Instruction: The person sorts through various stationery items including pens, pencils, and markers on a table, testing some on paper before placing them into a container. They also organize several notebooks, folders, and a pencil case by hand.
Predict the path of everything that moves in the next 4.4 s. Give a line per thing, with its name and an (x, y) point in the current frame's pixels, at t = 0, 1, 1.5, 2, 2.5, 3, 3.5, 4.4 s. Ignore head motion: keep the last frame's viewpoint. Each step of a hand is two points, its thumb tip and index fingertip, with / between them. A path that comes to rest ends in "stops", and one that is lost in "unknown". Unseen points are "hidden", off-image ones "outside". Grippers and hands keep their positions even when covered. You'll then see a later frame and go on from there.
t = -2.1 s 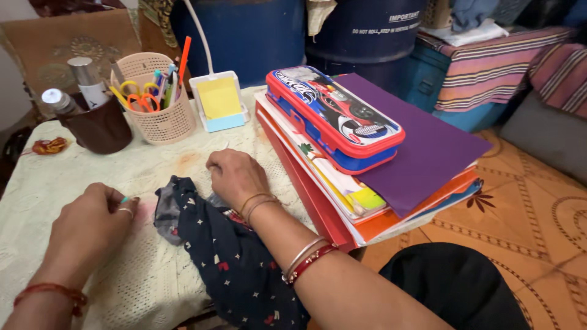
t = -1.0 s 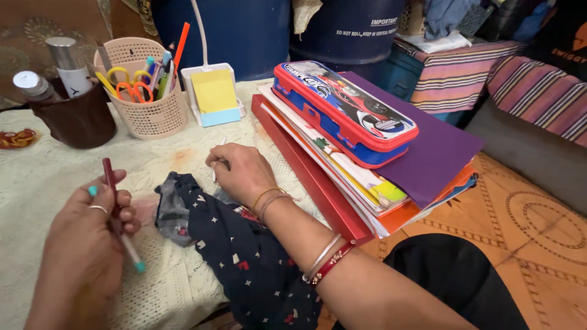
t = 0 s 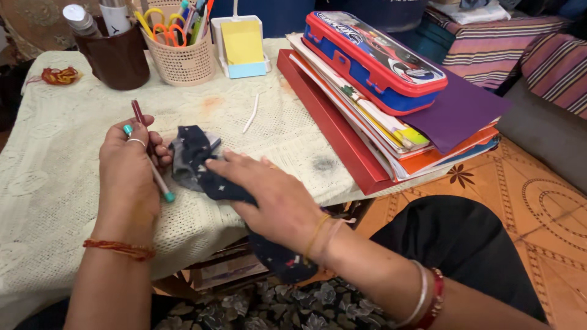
dark navy patterned cloth: (229, 188) (228, 211) (282, 170) (280, 175) (279, 179) (222, 91) (120, 140) (32, 207)
pair of pens, maroon and white with teal ends: (150, 158) (113, 149) (178, 133) (195, 144) (190, 138) (67, 146) (27, 114) (202, 117)
small blue and white box: (212, 142) (212, 142) (212, 142) (196, 142) (197, 143) (79, 143) (46, 97) (209, 104)
left hand: (139, 123)/(149, 120) (92, 112)/(96, 105) (217, 148)/(179, 140) (214, 157)/(194, 124) (219, 153)/(182, 141) (109, 140)/(68, 159) (72, 89)/(38, 102) (239, 124)/(196, 94)
right hand: (228, 201)/(212, 158) (226, 210)/(183, 203) (308, 86)/(287, 49) unknown

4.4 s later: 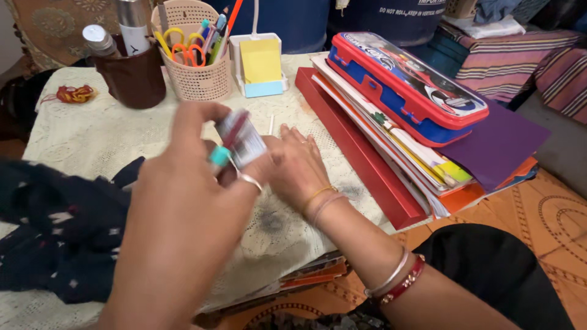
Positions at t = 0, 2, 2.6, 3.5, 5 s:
pair of pens, maroon and white with teal ends: (227, 147) (175, 184) (178, 187) (173, 181) (153, 140)
small blue and white box: (243, 139) (148, 131) (155, 132) (183, 20) hidden
thin white pen: (271, 126) hidden (213, 40) hidden hidden
left hand: (267, 155)/(221, 122) (131, 121)/(161, 132) (131, 121)/(170, 140) (123, 127)/(188, 127) (89, 143)/(176, 116)

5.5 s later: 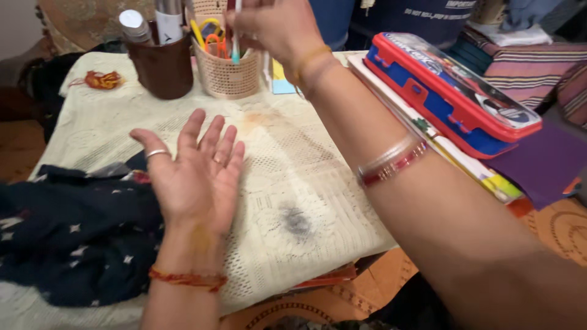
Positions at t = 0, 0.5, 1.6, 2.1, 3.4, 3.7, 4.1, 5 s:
dark navy patterned cloth: (81, 237) (81, 237) (81, 237) (182, 223) (207, 150) (36, 172) (259, 138) outside
pair of pens, maroon and white with teal ends: (234, 32) (219, 17) hidden hidden hidden hidden hidden hidden
left hand: (133, 132)/(206, 109) (124, 135)/(199, 113) (124, 132)/(205, 108) (201, 138)/(181, 141) (201, 162)/(185, 127) (62, 172)/(33, 155) (256, 141)/(246, 103) (13, 179)/outside
right hand: (233, 25)/(234, 21) (221, 1)/(227, 5) unknown

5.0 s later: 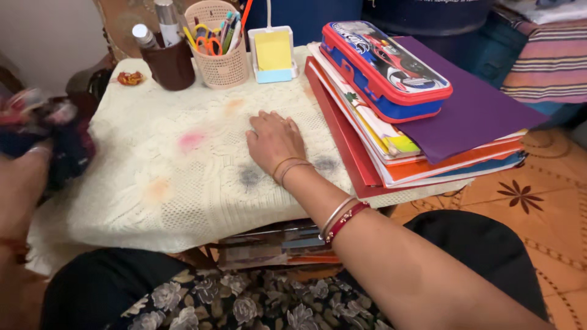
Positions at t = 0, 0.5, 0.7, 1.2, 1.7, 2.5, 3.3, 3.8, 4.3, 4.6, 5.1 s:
dark navy patterned cloth: (48, 139) (145, 165) (50, 179) (248, 126) (165, 115) (230, 118) (136, 102) (213, 121) (248, 65) (240, 103) (209, 123)
left hand: (60, 142)/(39, 127) (130, 188)/(115, 149) (49, 189)/(16, 158) (231, 141)/(230, 98) (154, 132)/(143, 99) (217, 126)/(213, 94) (140, 103)/(112, 74) (199, 108)/(203, 101) (113, 120)/(163, 118) (102, 123)/(146, 119) (85, 120)/(133, 107)
right hand: (250, 134)/(253, 122) (250, 133)/(253, 121) (250, 133)/(253, 121) (251, 124)/(259, 121) (250, 133)/(253, 120) (253, 133)/(255, 123) (247, 132)/(250, 121) (221, 123)/(233, 76) (249, 91)/(263, 42) (245, 126)/(249, 77) (214, 152)/(211, 120)

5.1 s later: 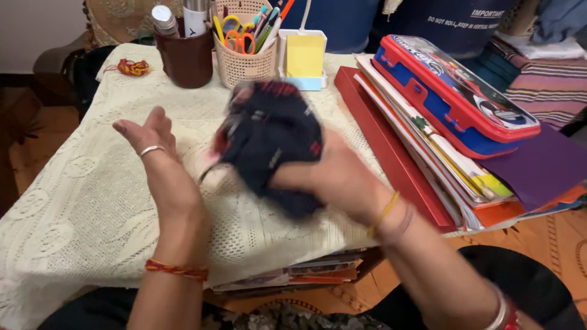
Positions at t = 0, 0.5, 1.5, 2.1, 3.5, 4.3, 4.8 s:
dark navy patterned cloth: (272, 142) (268, 154) (164, 151) (198, 105) (226, 124) (82, 136) (255, 96)
left hand: (111, 125)/(154, 108) (117, 130)/(151, 116) (67, 143)/(133, 117) (203, 115)/(188, 84) (279, 142)/(271, 102) (95, 148)/(78, 106) (254, 119)/(261, 79)
right hand: (277, 177)/(265, 136) (281, 192)/(269, 127) (192, 186)/(174, 125) (225, 116)/(205, 123) (276, 157)/(281, 133) (272, 158)/(274, 134) (274, 158)/(276, 135)

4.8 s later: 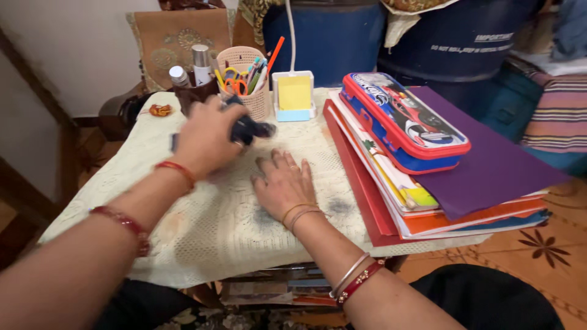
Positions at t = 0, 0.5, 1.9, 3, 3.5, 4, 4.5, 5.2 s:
dark navy patterned cloth: (237, 128) (190, 122) (186, 130) (199, 120) (187, 123) (187, 127) (185, 127) (211, 126)
left hand: (237, 146)/(241, 115) (195, 141)/(192, 114) (184, 153)/(185, 126) (220, 144)/(213, 118) (196, 149)/(197, 120) (197, 153)/(198, 121) (197, 146)/(197, 112) (216, 149)/(217, 123)
right hand: (255, 178)/(260, 159) (255, 177)/(260, 158) (237, 195)/(245, 175) (242, 209)/(244, 175) (239, 201)/(241, 178) (251, 176)/(253, 162) (252, 153)/(261, 134) (255, 154)/(262, 134)

